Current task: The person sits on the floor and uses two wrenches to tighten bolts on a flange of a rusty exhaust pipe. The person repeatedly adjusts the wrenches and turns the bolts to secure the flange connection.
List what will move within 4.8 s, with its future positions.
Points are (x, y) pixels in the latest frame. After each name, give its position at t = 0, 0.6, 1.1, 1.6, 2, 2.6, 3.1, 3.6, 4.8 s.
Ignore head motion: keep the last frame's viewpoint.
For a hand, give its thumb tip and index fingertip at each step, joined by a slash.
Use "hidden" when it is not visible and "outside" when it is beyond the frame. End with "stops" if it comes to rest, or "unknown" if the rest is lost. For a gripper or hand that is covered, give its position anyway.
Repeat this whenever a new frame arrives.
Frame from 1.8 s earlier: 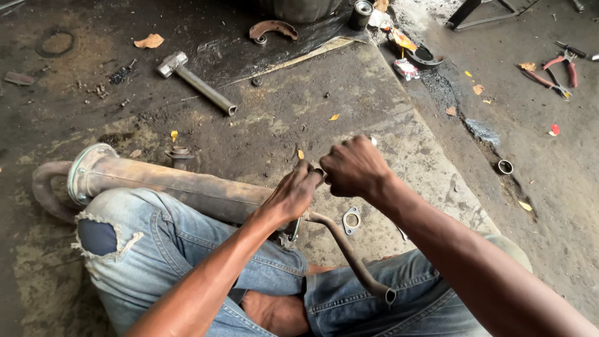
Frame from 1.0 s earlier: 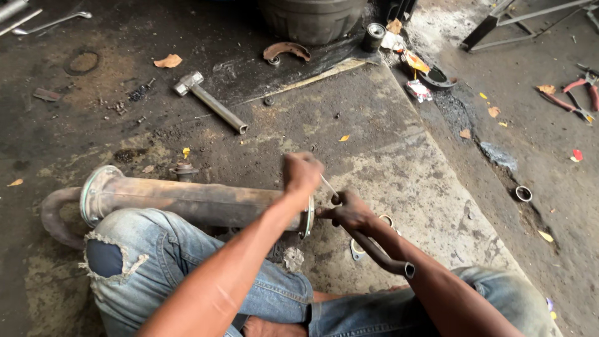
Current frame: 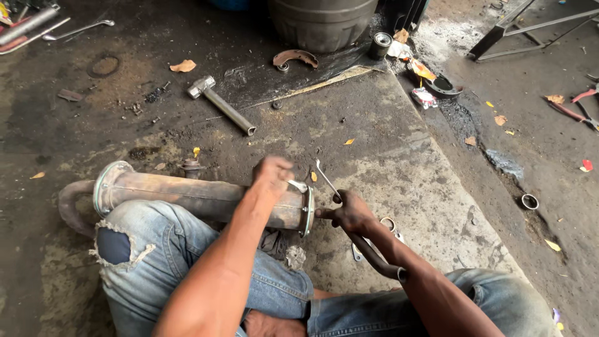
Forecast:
rusty exhaust pipe: (208, 198) (208, 205) (211, 191) (222, 169) (226, 172) (209, 171) stops
long offset ring wrench: (328, 182) (336, 174) (335, 160) (328, 156) (331, 159) (351, 194) stops
small open-end wrench: (295, 184) hidden hidden hidden hidden (259, 186) (257, 195) (254, 198) (273, 165)
small open-end wrench: (400, 237) (400, 237) (400, 237) (400, 237) (400, 237) (400, 237) (367, 263) (331, 274) (148, 244)
left hand: (289, 159)/(284, 156) (237, 178)/(211, 172) (178, 163)/(153, 159) (158, 154)/(149, 134) (224, 150)/(227, 124) (283, 162)/(280, 158) (274, 166)/(271, 166) (266, 165)/(266, 167) (277, 147)/(281, 147)
right hand: (315, 215)/(336, 203) (319, 213)/(340, 195) (321, 186)/(341, 177) (321, 179)/(331, 167) (327, 182)/(335, 175) (389, 203)/(396, 201) (398, 233)/(403, 235) (384, 228)/(387, 223) (299, 210)/(296, 204)

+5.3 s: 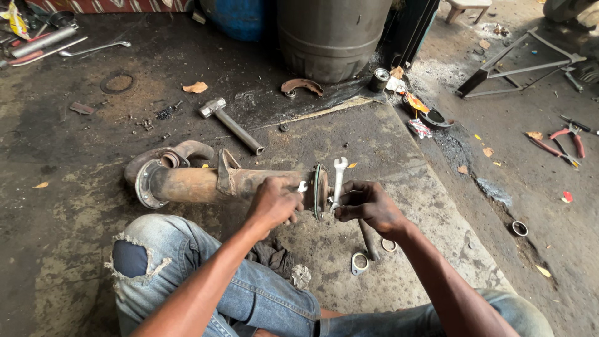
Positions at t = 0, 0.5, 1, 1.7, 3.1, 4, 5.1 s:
small open-end wrench: (299, 190) (307, 188) (312, 204) (314, 207) (305, 156) (307, 158) (308, 162)
small open-end wrench: (338, 183) (359, 187) (344, 197) (339, 194) (364, 179) (357, 158) (323, 142)
left hand: (297, 198)/(296, 182) (303, 198)/(305, 181) (311, 202)/(321, 199) (322, 195)/(317, 188) (312, 170)/(309, 166) (310, 185)/(313, 171) (312, 186)/(313, 177)
right hand: (343, 210)/(342, 198) (351, 184)/(347, 194) (335, 198)/(331, 192) (334, 192)/(326, 193) (363, 175)/(358, 167) (365, 162)/(351, 154) (329, 155)/(322, 159)

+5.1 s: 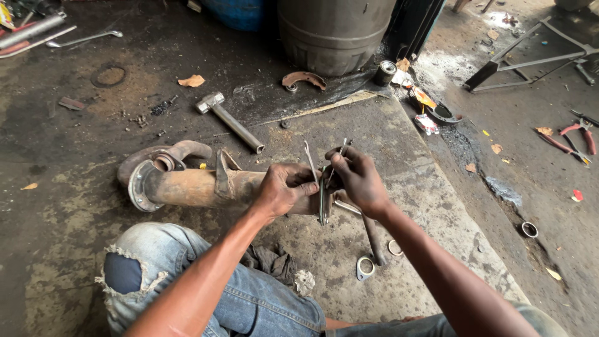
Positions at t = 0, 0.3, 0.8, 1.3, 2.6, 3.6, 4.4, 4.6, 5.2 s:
small open-end wrench: (338, 159) (357, 171) (347, 180) (335, 157) (330, 207) (327, 190) (340, 203) (327, 199) (346, 170)
right hand: (335, 159)/(327, 162) (349, 168)/(343, 172) (336, 183)/(332, 181) (332, 162)/(325, 169) (343, 214)/(321, 206) (322, 186)/(322, 177) (339, 206)/(330, 199) (332, 202)/(323, 196) (339, 173)/(336, 178)

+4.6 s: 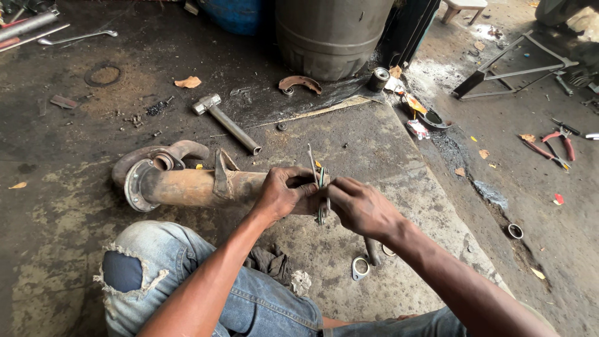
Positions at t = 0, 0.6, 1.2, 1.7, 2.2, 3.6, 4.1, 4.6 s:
small open-end wrench: (328, 199) (348, 171) (332, 221) (326, 188) (349, 155) (322, 209) (332, 151) (336, 204)
right hand: (333, 203)/(325, 196) (341, 174)/(337, 178) (345, 217)/(329, 212) (327, 191)/(326, 192) (341, 168)/(338, 171) (321, 209)/(323, 198) (326, 143)/(324, 161) (338, 208)/(329, 199)

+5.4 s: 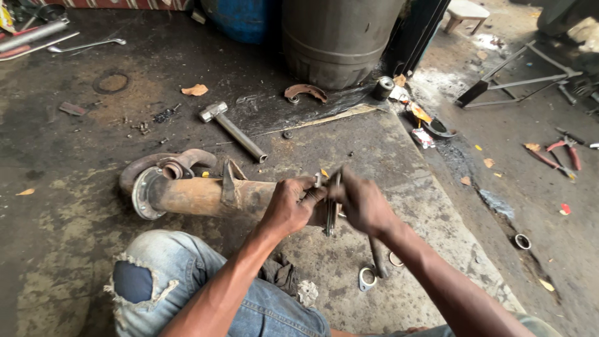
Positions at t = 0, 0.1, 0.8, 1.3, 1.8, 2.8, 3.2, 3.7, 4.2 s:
small open-end wrench: (338, 183) (336, 163) (349, 206) (326, 220) (336, 184) (333, 221) (331, 222) (330, 220) (333, 197)
left hand: (323, 195)/(323, 193) (320, 193)/(318, 189) (325, 195)/(326, 193) (324, 197)/(327, 194) (320, 199)/(322, 194) (321, 197)/(323, 195) (323, 197)/(324, 195) (318, 192)/(325, 203) (311, 190)/(322, 198)
right hand: (333, 183)/(339, 189) (333, 162)/(336, 173) (340, 206)/(343, 202) (330, 218)/(330, 210) (329, 189)/(333, 199) (337, 222)/(331, 217) (338, 223)/(332, 218) (329, 221)/(330, 212) (330, 199)/(335, 200)

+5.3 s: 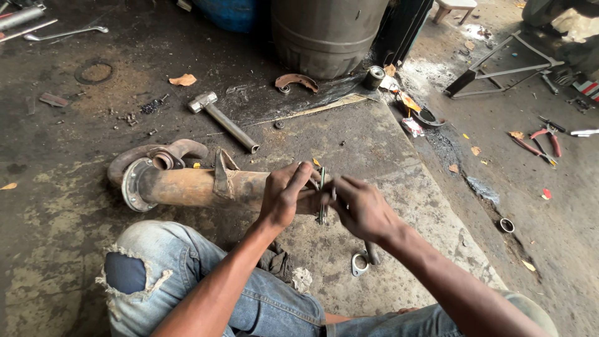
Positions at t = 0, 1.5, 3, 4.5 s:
small open-end wrench: (313, 183) (316, 162) (321, 154) (315, 154)
small open-end wrench: (333, 193) (324, 218) (324, 205) hidden
left hand: (305, 170)/(317, 183) (322, 145)/(321, 153) (329, 148)/(328, 152) (317, 129)/(318, 139)
right hand: (327, 201)/(328, 197) (318, 226)/(324, 215) (326, 215)/(323, 205) (311, 190)/(305, 188)

